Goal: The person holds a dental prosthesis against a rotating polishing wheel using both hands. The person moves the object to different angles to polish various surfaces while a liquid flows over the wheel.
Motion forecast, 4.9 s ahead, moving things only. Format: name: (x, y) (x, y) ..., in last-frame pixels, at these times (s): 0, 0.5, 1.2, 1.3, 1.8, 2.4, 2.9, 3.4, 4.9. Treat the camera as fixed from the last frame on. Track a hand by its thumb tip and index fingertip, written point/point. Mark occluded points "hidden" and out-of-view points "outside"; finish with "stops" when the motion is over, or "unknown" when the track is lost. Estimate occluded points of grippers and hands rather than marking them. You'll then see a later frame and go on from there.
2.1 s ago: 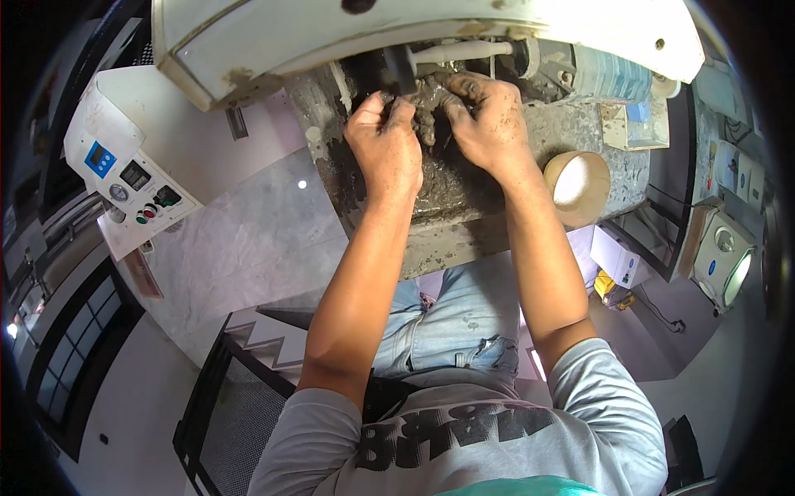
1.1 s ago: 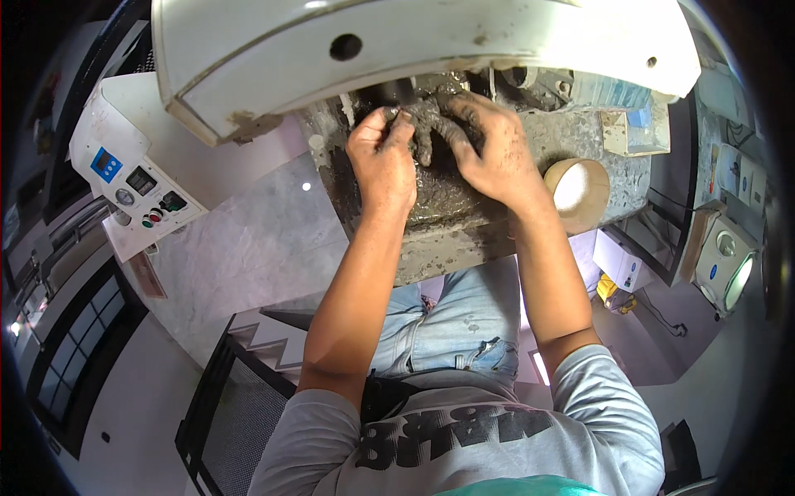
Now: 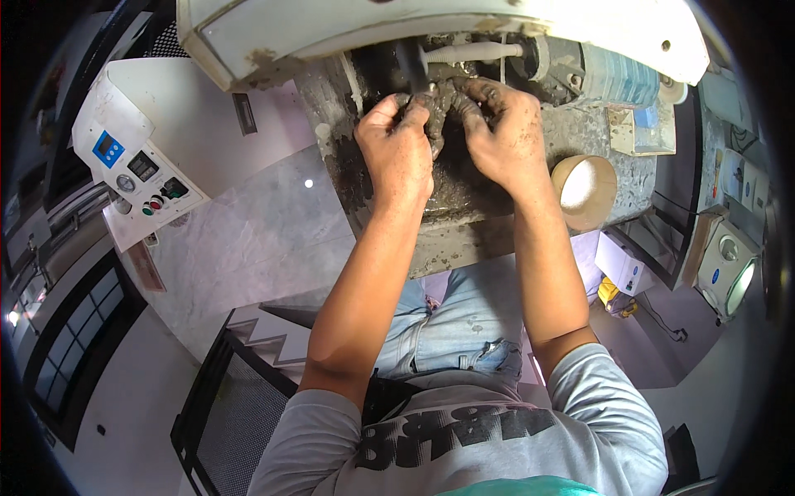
small pink partial denture with white teeth: (435, 91) (428, 91) (423, 89) (422, 92) (424, 93) (429, 89) (428, 89) (427, 88) (414, 117)
left hand: (422, 101)/(426, 97) (412, 96)/(411, 94) (410, 95)/(413, 90) (411, 97)/(414, 91) (418, 105)/(421, 91) (418, 98)/(422, 87) (419, 97)/(425, 86) (417, 94)/(424, 91) (400, 123)/(401, 117)
right hand: (466, 105)/(457, 82) (451, 97)/(447, 85) (448, 99)/(440, 83) (450, 101)/(440, 84) (458, 113)/(447, 89) (460, 107)/(452, 87) (455, 103)/(450, 87) (457, 105)/(449, 88) (449, 157)/(452, 131)

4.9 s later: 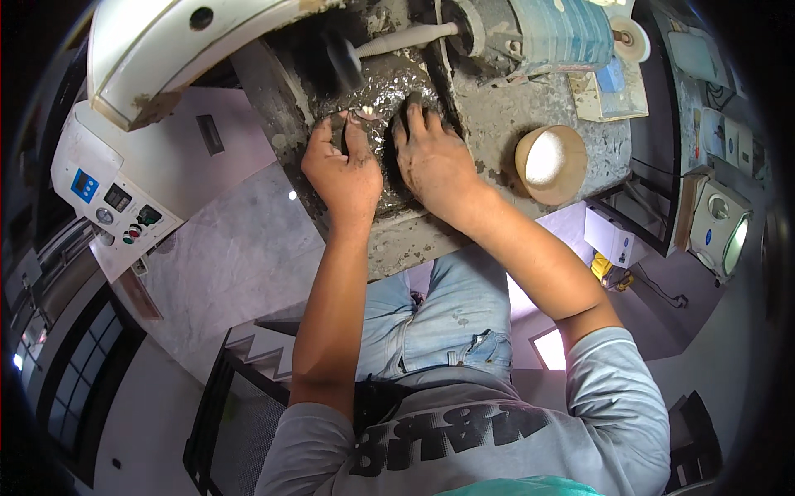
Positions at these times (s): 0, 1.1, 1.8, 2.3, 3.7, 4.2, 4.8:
small pink partial denture with white teeth: (364, 114) (439, 131) (365, 112) (372, 107) (344, 107) (371, 112) (372, 96)
left hand: (350, 122)/(351, 116) (425, 131)/(422, 114) (356, 116)/(360, 108) (377, 111)/(379, 98) (339, 117)/(337, 103) (376, 118)/(379, 103) (359, 99)/(355, 91)
right hand: (407, 149)/(408, 123) (387, 165)/(378, 154) (403, 181)/(404, 169) (413, 140)/(401, 84) (383, 168)/(370, 131) (407, 152)/(398, 99) (395, 93)/(393, 80)

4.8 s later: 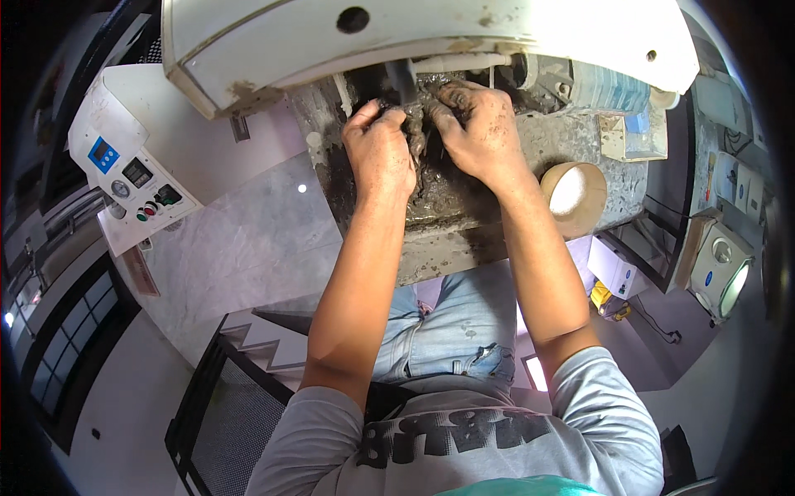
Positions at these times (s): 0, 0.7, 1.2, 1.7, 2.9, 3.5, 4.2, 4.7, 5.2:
left hand: (403, 110)/(401, 102) (403, 110)/(408, 100) (419, 120)/(417, 99) (409, 119)/(408, 97) (414, 122)/(413, 98) (400, 111)/(398, 91) (417, 122)/(414, 102) (404, 117)/(405, 98) (411, 123)/(410, 103)

